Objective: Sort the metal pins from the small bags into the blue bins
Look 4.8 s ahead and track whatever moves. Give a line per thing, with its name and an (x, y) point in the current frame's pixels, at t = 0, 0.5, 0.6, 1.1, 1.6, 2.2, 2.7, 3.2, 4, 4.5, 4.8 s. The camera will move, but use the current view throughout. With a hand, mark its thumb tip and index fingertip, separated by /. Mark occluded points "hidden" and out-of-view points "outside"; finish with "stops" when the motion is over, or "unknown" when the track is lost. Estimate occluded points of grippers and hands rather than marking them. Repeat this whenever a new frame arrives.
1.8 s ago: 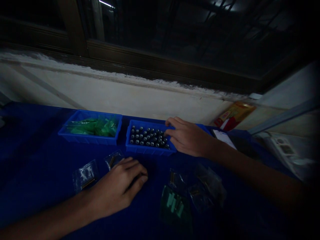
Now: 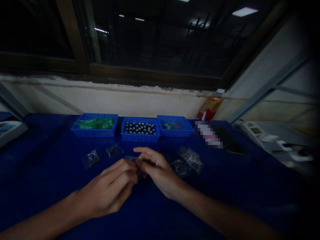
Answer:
small clear bag of metal pins: (134, 164) (137, 161) (134, 161) (133, 157) (135, 152) (135, 162) (184, 124) hidden hidden hidden hidden
small clear bag of metal pins: (91, 158) (91, 158) (91, 158) (91, 158) (91, 158) (91, 158) (91, 158) (113, 142) (128, 137) (130, 142) (132, 142)
left hand: (131, 181)/(139, 184) (132, 162)/(135, 171) (133, 162)/(134, 169) (130, 162)/(132, 161) (128, 154)/(131, 154) (128, 171)/(133, 175) (100, 154)/(99, 143) (110, 138)/(108, 138) (123, 133)/(129, 139) (127, 147)/(129, 143) (135, 150)/(137, 144)
right hand: (136, 160)/(134, 150) (146, 163)/(138, 165) (143, 171)/(132, 173) (137, 160)/(137, 167) (143, 164)/(144, 161) (138, 168)/(134, 166) (186, 125)/(188, 116) (144, 139)/(142, 147) (138, 141)/(132, 136) (135, 136)/(132, 145) (138, 138)/(134, 137)

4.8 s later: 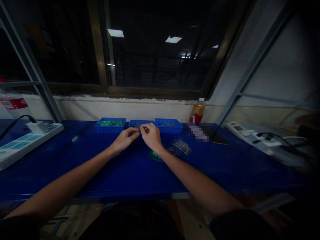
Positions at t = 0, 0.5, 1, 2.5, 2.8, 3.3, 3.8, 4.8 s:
small clear bag of metal pins: (138, 129) (137, 130) (136, 135) hidden hidden hidden hidden hidden
small clear bag of metal pins: hidden hidden hidden hidden hidden (130, 128) (143, 129) (143, 138)
small green plastic bag: hidden hidden hidden (160, 106) (123, 103) (114, 118) hidden hidden
left hand: (139, 133)/(140, 132) (134, 132)/(136, 131) (134, 132)/(136, 130) (133, 138)/(136, 137) (127, 143)/(128, 140) (127, 131)/(129, 127) (141, 136)/(143, 134) (139, 139)/(142, 138)
right hand: (141, 127)/(139, 128) (140, 126)/(137, 131) (139, 132)/(139, 129) (158, 107)/(156, 107) (118, 104)/(118, 103) (134, 120)/(133, 121) (146, 129)/(146, 123) (142, 133)/(141, 134)

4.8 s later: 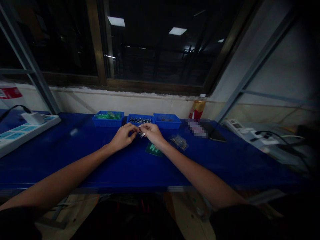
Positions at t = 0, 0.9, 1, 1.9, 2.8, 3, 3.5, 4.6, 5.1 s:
small clear bag of metal pins: (141, 132) (140, 129) (140, 130) (125, 116) hidden hidden (140, 139) (132, 138) hidden
green bag of pins: (154, 149) (154, 149) (154, 149) (154, 149) (156, 153) (159, 156) (133, 147) (124, 151) (124, 151)
small clear bag of metal pins: hidden hidden hidden (172, 150) (172, 150) (174, 152) (160, 149) stops
small clear bag of metal pins: (179, 142) (179, 142) (179, 142) (179, 142) (172, 142) (171, 142) hidden (167, 138) (144, 132)
left hand: (137, 133)/(140, 132) (137, 132)/(139, 132) (139, 133)/(140, 134) (124, 118)/(123, 115) (158, 150)/(157, 153) (164, 154)/(170, 152) (139, 137)/(139, 140) (131, 135)/(131, 137) (136, 132)/(140, 131)
right hand: (140, 127)/(139, 128) (140, 125)/(138, 131) (140, 126)/(139, 130) (181, 106)/(177, 104) (166, 140)/(164, 133) (166, 137)/(164, 131) (158, 137)/(157, 131) (169, 139)/(166, 131) (148, 126)/(144, 135)

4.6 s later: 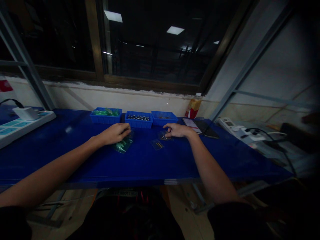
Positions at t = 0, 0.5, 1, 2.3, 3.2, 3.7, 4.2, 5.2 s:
small clear bag of metal pins: (165, 135) (142, 128) (139, 129) (138, 128) (140, 127) (142, 120) (139, 126) (138, 128)
left hand: (130, 132)/(129, 133) (135, 128)/(139, 127) (134, 129)/(139, 128) (133, 128)/(135, 127) (137, 136)/(141, 133) (139, 133)/(139, 134) (137, 126)/(135, 129) (136, 125)/(137, 131)
right hand: (166, 135)/(163, 128) (147, 122)/(143, 131) (143, 130)/(140, 123) (144, 129)/(140, 130) (142, 128)/(140, 130) (148, 121)/(146, 122) (143, 130)/(137, 131) (142, 126)/(138, 126)

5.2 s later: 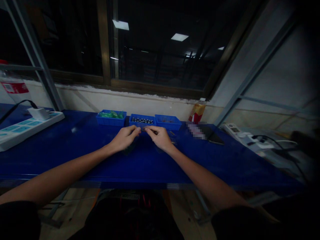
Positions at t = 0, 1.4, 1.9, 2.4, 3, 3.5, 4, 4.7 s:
small clear bag of metal pins: hidden (129, 133) (129, 132) (144, 135) (144, 132) (146, 128) (139, 126) (144, 129)
small clear bag of metal pins: (143, 131) (193, 106) (167, 121) hidden hidden hidden hidden hidden
left hand: (141, 128)/(141, 134) (126, 129)/(125, 128) (128, 128)/(129, 129) (141, 134)/(143, 134) (138, 130)/(142, 128) (142, 134)/(143, 136) (137, 127)/(137, 127) (140, 139)/(143, 134)
right hand: (146, 129)/(142, 128) (196, 108)/(195, 106) (171, 119)/(169, 120) (144, 138)/(140, 130) (147, 131)/(148, 130) (150, 129)/(148, 127) (141, 135)/(139, 132) (149, 130)/(147, 129)

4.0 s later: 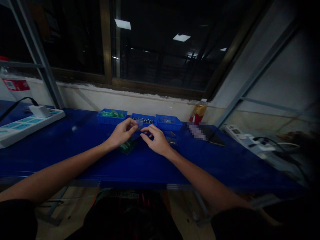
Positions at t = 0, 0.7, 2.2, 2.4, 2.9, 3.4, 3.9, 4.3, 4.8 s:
small clear bag of metal pins: (140, 125) (145, 129) (143, 131) (140, 132) (137, 121) (143, 134) (141, 132) (142, 134) (144, 133)
left hand: (138, 126)/(137, 126) (141, 138)/(144, 134) (141, 128)/(142, 134) (139, 125)/(140, 134) (135, 124)/(133, 122) (137, 134)/(143, 135) (140, 130)/(141, 134) (140, 131)/(139, 134) (140, 134)/(142, 133)
right hand: (142, 134)/(140, 132) (150, 130)/(148, 128) (147, 131)/(142, 130) (147, 132)/(140, 130) (144, 132)/(141, 138) (145, 132)/(144, 135) (146, 132)/(141, 131) (147, 132)/(140, 131) (150, 124)/(143, 132)

